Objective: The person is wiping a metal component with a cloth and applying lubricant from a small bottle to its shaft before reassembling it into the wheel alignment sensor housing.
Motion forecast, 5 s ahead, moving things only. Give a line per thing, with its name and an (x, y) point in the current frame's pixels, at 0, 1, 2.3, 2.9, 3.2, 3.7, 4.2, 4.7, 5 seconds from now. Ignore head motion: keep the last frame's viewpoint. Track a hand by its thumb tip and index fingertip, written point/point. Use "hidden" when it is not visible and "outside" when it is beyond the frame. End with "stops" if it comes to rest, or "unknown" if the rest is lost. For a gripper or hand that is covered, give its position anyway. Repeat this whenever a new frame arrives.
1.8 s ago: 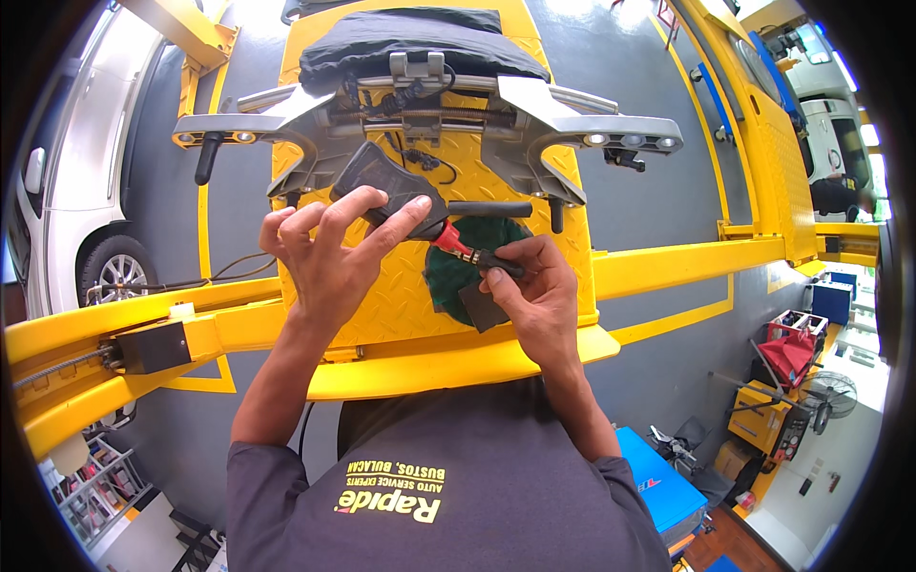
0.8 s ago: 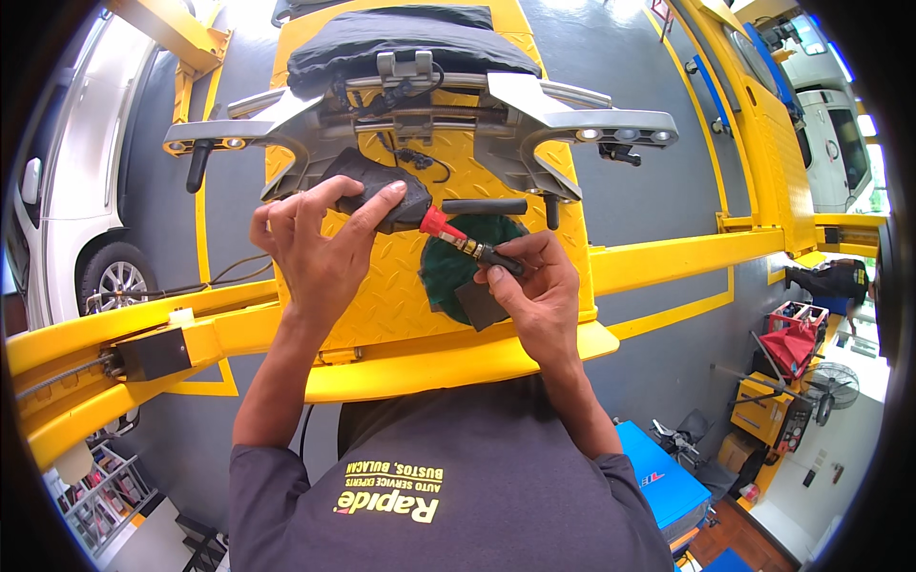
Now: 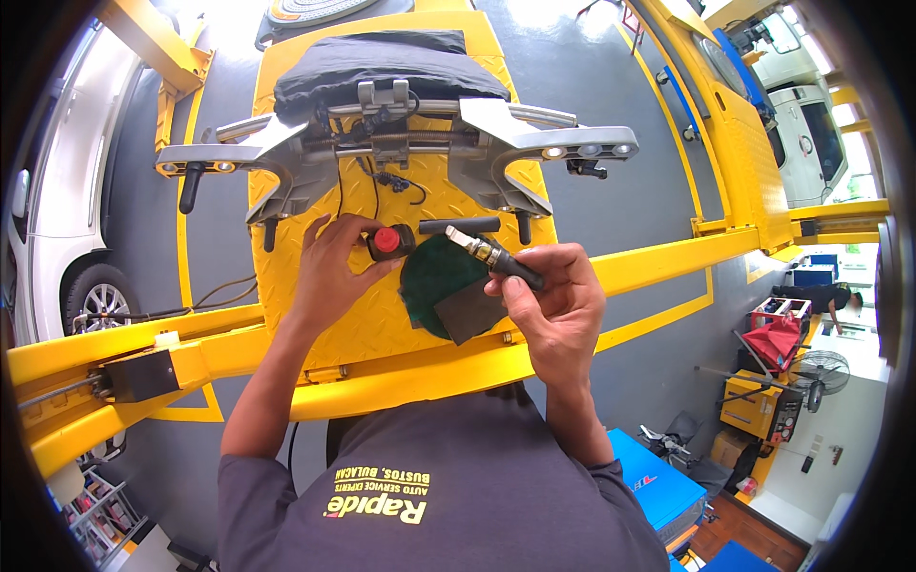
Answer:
metal pin with black handle: (497, 259) (606, 200) (512, 266) (536, 245) (539, 272) (532, 265) stops
left hand: (391, 264)/(377, 231) (380, 274)/(351, 194) (453, 267)/(442, 246) (484, 249)/(469, 234) (486, 278)/(468, 261) (480, 272)/(462, 257) (490, 271)/(472, 265) stops
right hand: (505, 286)/(520, 259) (604, 224)/(621, 216) (530, 280)/(537, 250) (545, 260)/(557, 229) (547, 281)/(560, 248) (540, 284)/(556, 249) (546, 272)/(552, 242) (542, 279)/(553, 245) (541, 280)/(552, 246)

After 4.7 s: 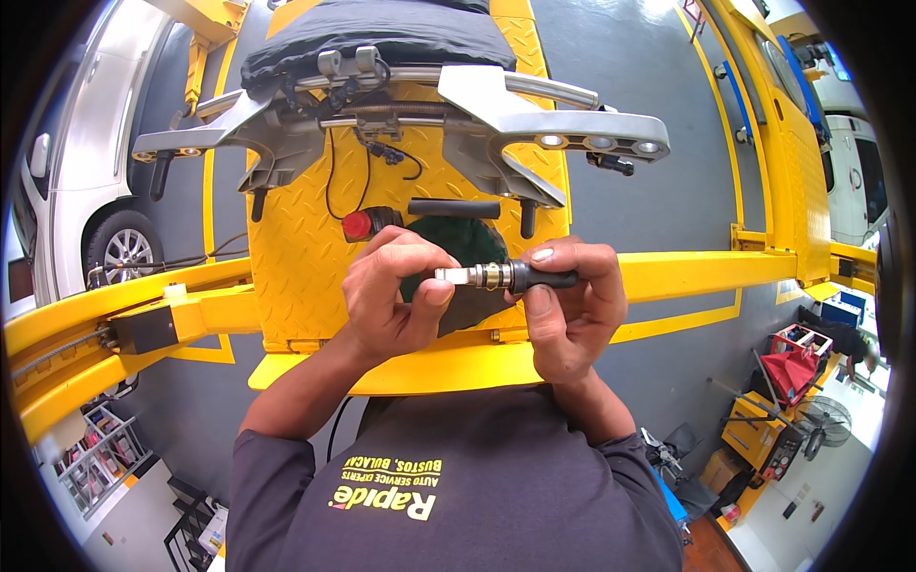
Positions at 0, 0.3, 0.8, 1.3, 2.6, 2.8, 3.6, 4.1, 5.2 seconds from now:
left hand: (453, 281)/(440, 266) (453, 280)/(440, 265) (453, 277)/(441, 258) (449, 265)/(438, 262) (450, 269)/(442, 246) (451, 269)/(443, 248) (448, 264)/(443, 262) (456, 265)/(444, 268) (456, 269)/(447, 249)
right hand: (523, 293)/(542, 255) (521, 294)/(541, 257) (517, 291)/(544, 267) (517, 289)/(536, 247) (516, 284)/(531, 273) (515, 283)/(533, 273) (521, 280)/(535, 249) (519, 283)/(536, 255) (516, 286)/(532, 283)

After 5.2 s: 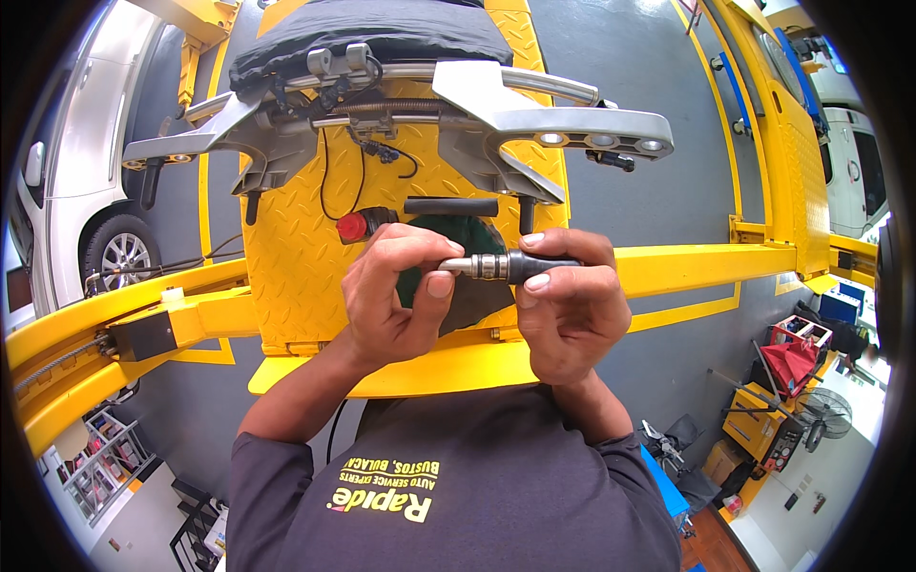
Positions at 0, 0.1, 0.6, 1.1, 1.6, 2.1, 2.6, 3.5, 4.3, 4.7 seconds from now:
metal pin with black handle: (512, 267) (512, 266) (516, 263) (520, 266) (524, 277) (517, 267) (627, 220) (611, 177) (603, 157) (601, 144)
left hand: (454, 271)/(444, 251) (452, 272)/(443, 248) (457, 272)/(448, 251) (460, 270)/(451, 255) (463, 274)/(456, 267) (451, 258)/(449, 251) (479, 159)/(489, 114) (532, 139)/(559, 107) stops
right hand: (515, 287)/(532, 285) (514, 288)/(529, 291) (514, 283)/(525, 294) (512, 284)/(524, 295) (512, 289)/(525, 301) (518, 274)/(551, 254) (600, 231)/(637, 236) (591, 196)/(616, 197) (588, 177)/(621, 173) (597, 157)/(594, 182)

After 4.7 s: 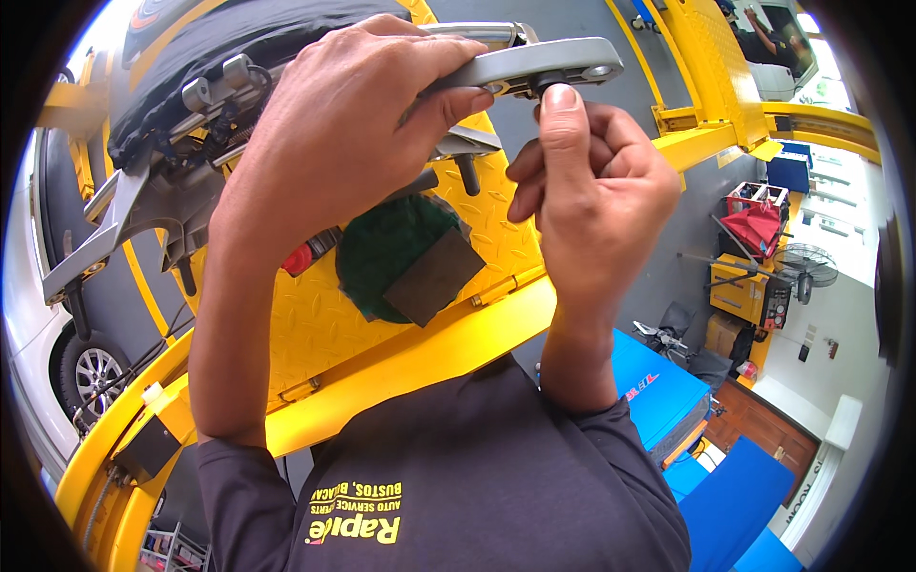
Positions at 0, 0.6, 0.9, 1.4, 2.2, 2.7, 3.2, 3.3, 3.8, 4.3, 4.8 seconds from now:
metal pin with black handle: (550, 83) (611, 168) (633, 135) (613, 102) (617, 99) (605, 81) stops
left hand: (460, 91)/(472, 54) (451, 88)/(462, 53) (454, 87)/(460, 54) (452, 89)/(466, 54) (455, 88)/(467, 53) (459, 92)/(475, 56) (473, 68)/(465, 56) (481, 61)/(464, 58) (475, 38)/(449, 60) (468, 30)/(446, 53) (484, 54)/(450, 71)
right hand: (542, 98)/(543, 124) (602, 182)/(601, 182) (616, 151)/(629, 149) (587, 124)/(613, 120) (586, 104)/(611, 120) (579, 110)/(573, 111) (438, 170)/(550, 88) (442, 177)/(542, 93) (461, 186)/(497, 99) (551, 187)/(498, 110) (582, 76)/(594, 106)

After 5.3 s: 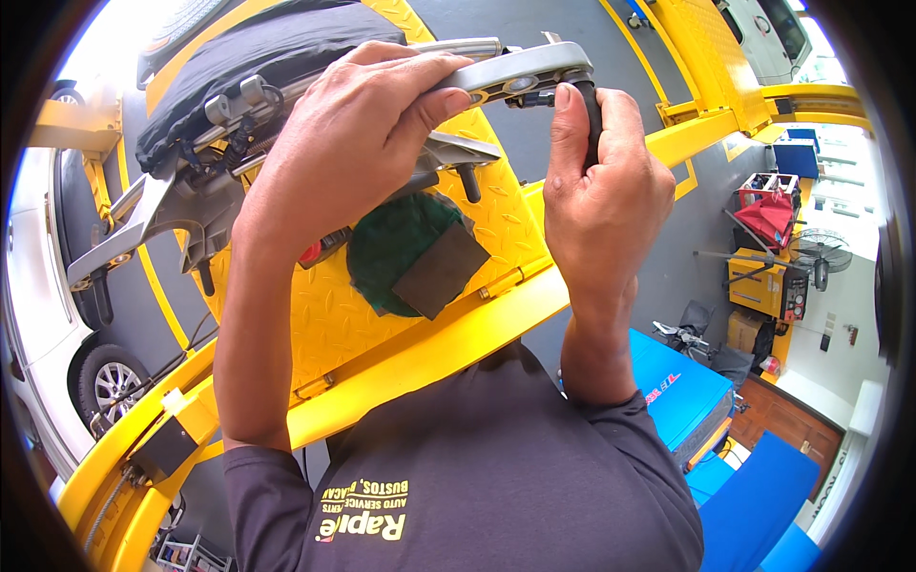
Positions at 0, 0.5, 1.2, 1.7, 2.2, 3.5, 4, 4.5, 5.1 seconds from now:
metal pin with black handle: (581, 86) (557, 160) (486, 127) (467, 105) (491, 114) (536, 111) (536, 96) (525, 99) (525, 99)
dark green cloth: (396, 245) (396, 245) (396, 245) (396, 245) (396, 245) (396, 245) (396, 245) (396, 245) (378, 251)
left hand: (456, 96)/(463, 70) (439, 80)/(450, 62) (438, 69)/(451, 34) (461, 57)/(451, 28) (451, 54)/(451, 47) (437, 62)/(450, 49) (429, 59)/(449, 46) (303, 94)/(330, 46) (359, 307)/(379, 297)
right hand: (562, 92)/(574, 120) (549, 171)/(539, 181) (463, 140)/(494, 143) (477, 102)/(459, 167) (465, 119)/(477, 160) (509, 116)/(535, 162) (500, 92)/(523, 139) (456, 245)/(444, 198) (406, 252)/(408, 233)

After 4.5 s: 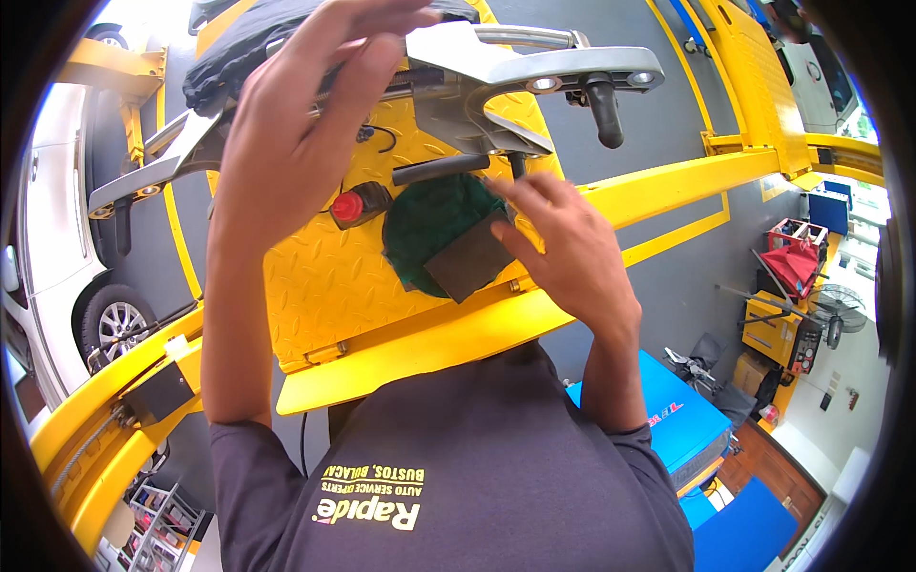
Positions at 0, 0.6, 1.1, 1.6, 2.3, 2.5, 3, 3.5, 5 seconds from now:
small black lubricant bottle with red nozzle: (359, 204) (359, 204) (359, 204) (359, 204) (359, 204) (359, 204) (359, 204) (348, 200) (292, 155)
dark green cloth: (434, 226) (420, 224) (452, 212) (494, 137) (516, 225) (510, 231) (460, 253) (422, 261) (422, 261)
dark gray sandpaper square: (469, 259) (469, 259) (465, 251) (440, 220) stops
left hand: (389, 45)/(420, 6) (397, 275)/(422, 267) (431, 73)/(463, 52) (454, 68)/(485, 56) (390, 64)/(425, 28) (211, 160)/(232, 118) (287, 236)/(285, 215) (212, 191)/(209, 162) (262, 179)/(237, 152)
right hand: (500, 231)/(496, 183) (445, 232)/(451, 213) (495, 204)/(504, 177) (529, 118)/(538, 90) (545, 183)/(543, 165) (531, 202)/(532, 185) (435, 210)/(418, 160) (373, 220)/(374, 174) (300, 158)/(326, 121)

